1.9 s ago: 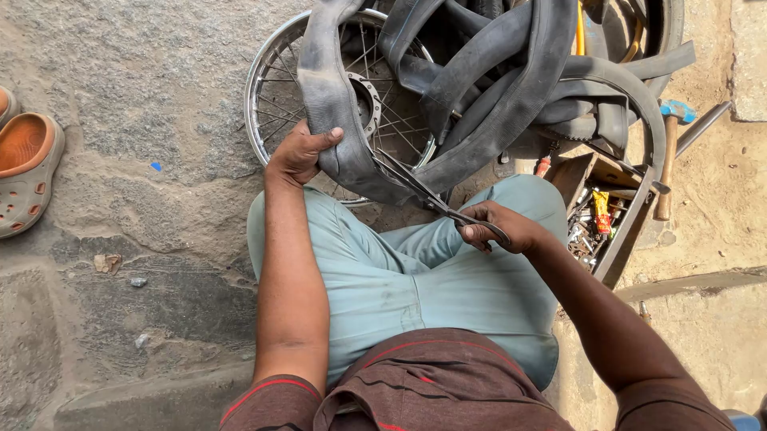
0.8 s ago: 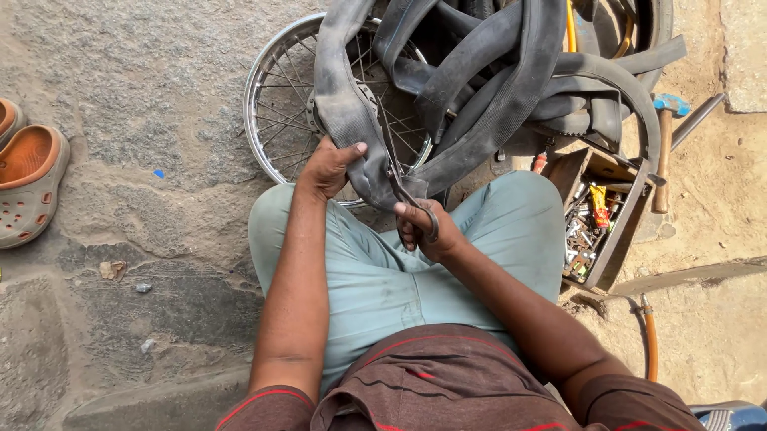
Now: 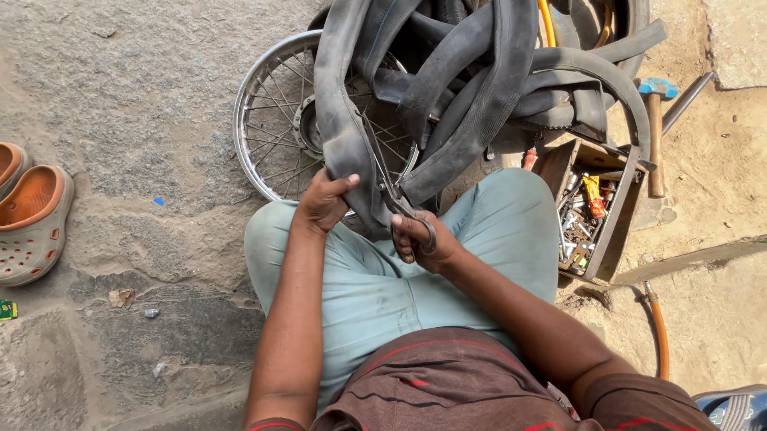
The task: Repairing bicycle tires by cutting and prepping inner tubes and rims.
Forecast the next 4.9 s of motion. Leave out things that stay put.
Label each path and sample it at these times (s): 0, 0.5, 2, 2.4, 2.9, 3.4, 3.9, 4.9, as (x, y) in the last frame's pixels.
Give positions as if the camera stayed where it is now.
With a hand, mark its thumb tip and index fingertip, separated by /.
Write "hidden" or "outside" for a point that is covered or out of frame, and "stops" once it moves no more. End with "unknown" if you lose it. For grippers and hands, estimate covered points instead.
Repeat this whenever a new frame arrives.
large metal scissors: (388, 192) (385, 203) outside (420, 12) (384, 197) (396, 202) (385, 191) (389, 212)
grey rubber inner tube: (340, 126) (322, 120) (443, 18) outside (304, 125) (318, 138) (319, 141) (339, 153)
left hand: (354, 174)/(361, 154) (330, 144)/(333, 132) outside outside (324, 153)/(318, 126) (339, 169)/(338, 139) (352, 179)/(354, 152) (345, 183)/(345, 182)
right hand: (396, 215)/(405, 235) (409, 224)/(400, 246) (506, 42)/(498, 72) (455, 111)/(469, 122) (409, 209)/(412, 236) (434, 198)/(425, 234) (420, 189)/(403, 229) (396, 230)/(407, 241)

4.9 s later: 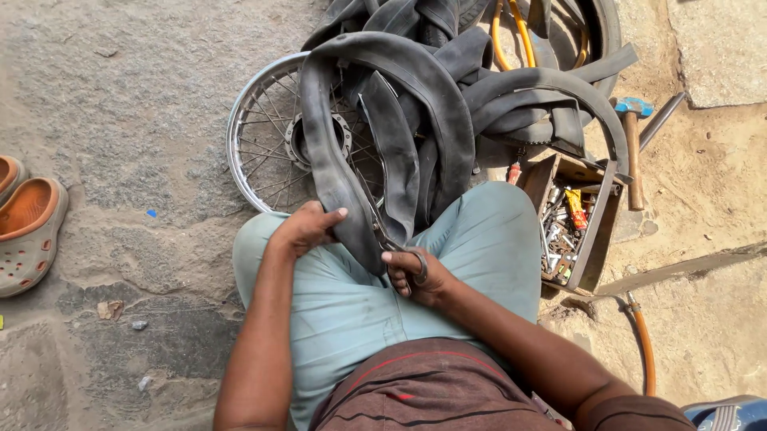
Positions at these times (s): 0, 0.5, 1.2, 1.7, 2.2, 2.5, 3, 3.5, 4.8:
large metal scissors: (380, 232) (379, 259) (374, 220) (375, 213) (360, 200) (360, 215) (351, 206) (352, 211) (383, 201)
grey rubber inner tube: (332, 174) (305, 114) (331, 185) (330, 168) (320, 162) (322, 171) (315, 165) (317, 162) (318, 100)
left hand: (338, 203)/(337, 202) (438, 106)/(447, 73) (281, 127)/(272, 145) (344, 194)/(343, 179) (343, 191)/(338, 194) (310, 152)/(329, 157) (310, 160)/(318, 150) (309, 153)/(322, 151) (282, 43)/(303, 36)
right hand: (387, 249)/(398, 260) (383, 278)/(399, 285) (388, 252)/(404, 258) (392, 220)/(395, 247) (371, 203)/(378, 227) (365, 238)/(381, 250) (359, 225)/(372, 243) (357, 230)/(369, 247) (396, 243)/(410, 248)

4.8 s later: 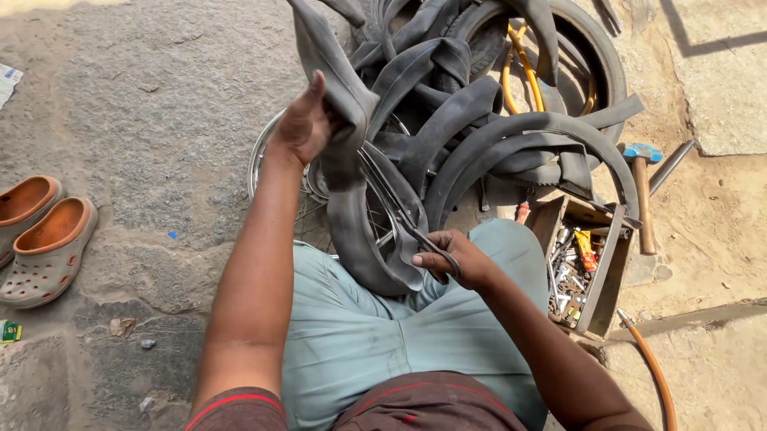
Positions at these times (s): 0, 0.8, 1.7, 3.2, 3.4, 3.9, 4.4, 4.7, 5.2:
large metal scissors: (403, 219) (360, 212) (392, 220) (376, 217) (368, 212) (380, 225) (374, 225) stops
grey rubber inner tube: (344, 126) (306, 156) (323, 159) (342, 167) (333, 161) (340, 165) (328, 165) (330, 159) (335, 158)
left hand: (316, 74)/(332, 70) (287, 101)/(278, 102) (288, 121)/(327, 131) (337, 179)/(354, 194) (334, 178)/(349, 195) (327, 155)/(337, 153) (327, 163)/(323, 161) (333, 162)/(328, 157) (339, 167)/(337, 164)
right hand: (414, 260)/(427, 265) (353, 247)/(362, 230) (406, 252)/(419, 252) (387, 245)/(396, 260) (380, 235)/(392, 254) (397, 253)/(409, 270) (392, 249)/(400, 269) (385, 247)/(396, 264) (375, 246)/(390, 258)

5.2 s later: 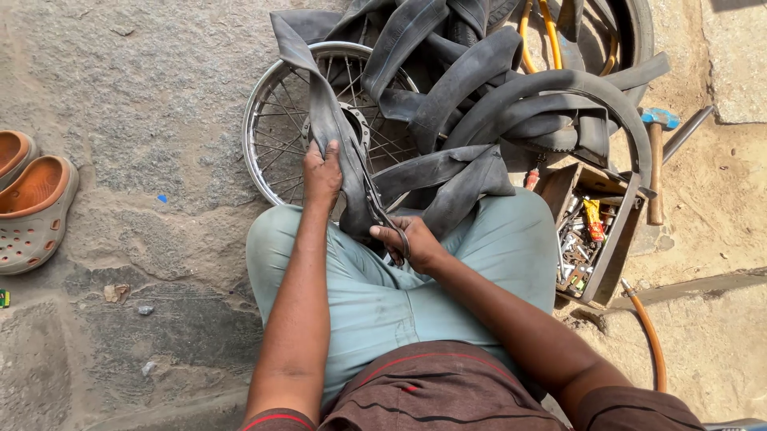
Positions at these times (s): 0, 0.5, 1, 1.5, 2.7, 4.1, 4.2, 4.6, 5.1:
large metal scissors: (374, 201) (379, 182) (382, 209) (380, 213) (373, 210) (362, 180) (363, 195) (369, 208) (369, 190)
grey rubber inner tube: (332, 129) (344, 136) (357, 153) (342, 157) (335, 167) (331, 164) (330, 166) (328, 179) (330, 156)
left hand: (336, 139)/(334, 136) (359, 177)/(352, 175) (343, 140)/(360, 147) (341, 169)/(342, 172) (332, 159)/(319, 155) (319, 159)/(326, 156) (318, 162)/(324, 160) (300, 175)/(325, 168) (310, 102)/(299, 71)
right hand: (373, 227)/(389, 240) (384, 197)/(387, 219) (396, 235)/(404, 256) (385, 232)/(393, 249) (404, 209)/(399, 236) (388, 201)/(360, 218) (377, 216)/(363, 231) (382, 228)/(385, 247) (411, 227)/(382, 239)

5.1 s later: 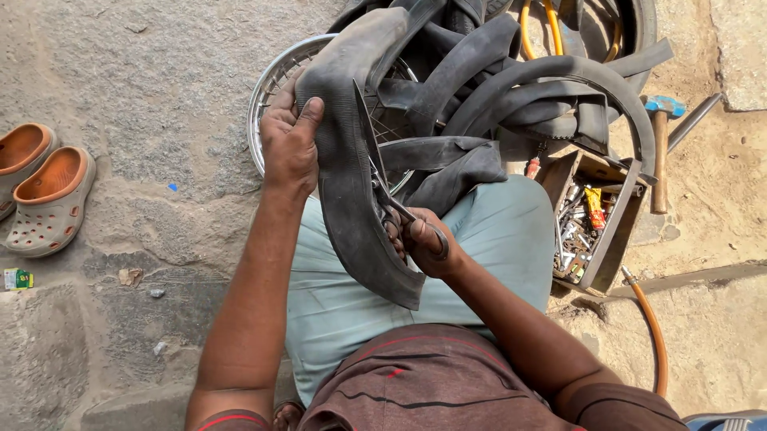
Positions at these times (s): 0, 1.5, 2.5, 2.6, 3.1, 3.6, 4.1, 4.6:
large metal scissors: (381, 189) (373, 206) (385, 175) (383, 172) (388, 186) (469, 158) (533, 156) (525, 155)
grey rubber inner tube: (343, 156) (333, 160) (349, 185) (349, 191) (360, 223) (368, 238) (417, 195) hidden
slit-open length of grey inner tube: (452, 165) (452, 165) (452, 165) (452, 165) (452, 165) (452, 165) (467, 171) hidden
left hand: (323, 102)/(311, 71) (329, 148)/(337, 152) (355, 211)/(365, 213) (358, 217)/(367, 221) (363, 230)/(372, 232) (360, 212)/(364, 209) (426, 158)/(419, 142) outside
right hand: (423, 227)/(395, 238) (382, 254)/(387, 261) (400, 206)/(397, 224) (412, 194)/(401, 220) (407, 192)/(397, 221) (456, 176)/(455, 188) (524, 153)/(523, 163) (514, 154)/(515, 164)

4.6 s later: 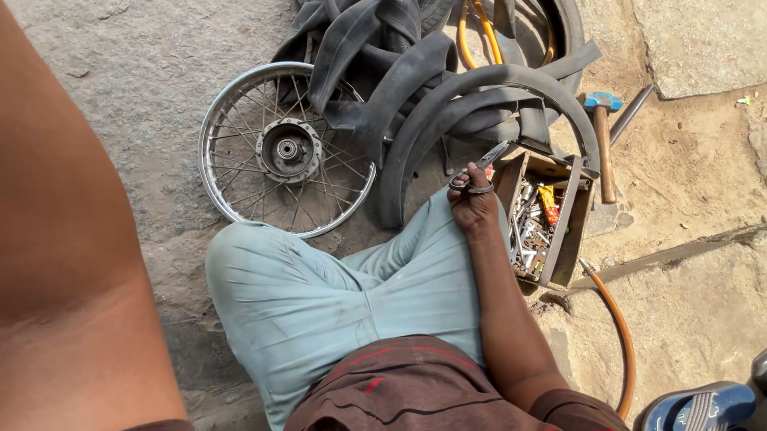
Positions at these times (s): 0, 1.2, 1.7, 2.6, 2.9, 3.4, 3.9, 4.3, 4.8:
large metal scissors: (482, 164) (379, 123) (346, 202) (409, 125) (394, 137) (417, 180) (416, 196) (406, 203) (407, 211)
grey rubber inner tube: hidden (321, 163) (327, 190) (354, 131) (354, 135) (340, 109) (359, 113) (343, 119) (341, 120)
left hand: (331, 24)/(329, 24) (303, 147)/(295, 146) (318, 89)/(314, 99) (365, 170)/(354, 163) (364, 182)/(364, 183) (362, 134)/(367, 123) (401, 154)/(399, 136) (389, 166)/(383, 141) (388, 178)/(375, 146)
right hand: (471, 164)/(473, 174) (369, 175)/(374, 156) (350, 245)/(352, 227) (384, 167)/(399, 158) (380, 181)/(388, 173) (411, 228)/(418, 228) (409, 250)/(422, 248) (405, 258)/(418, 253) (405, 268)/(419, 259)

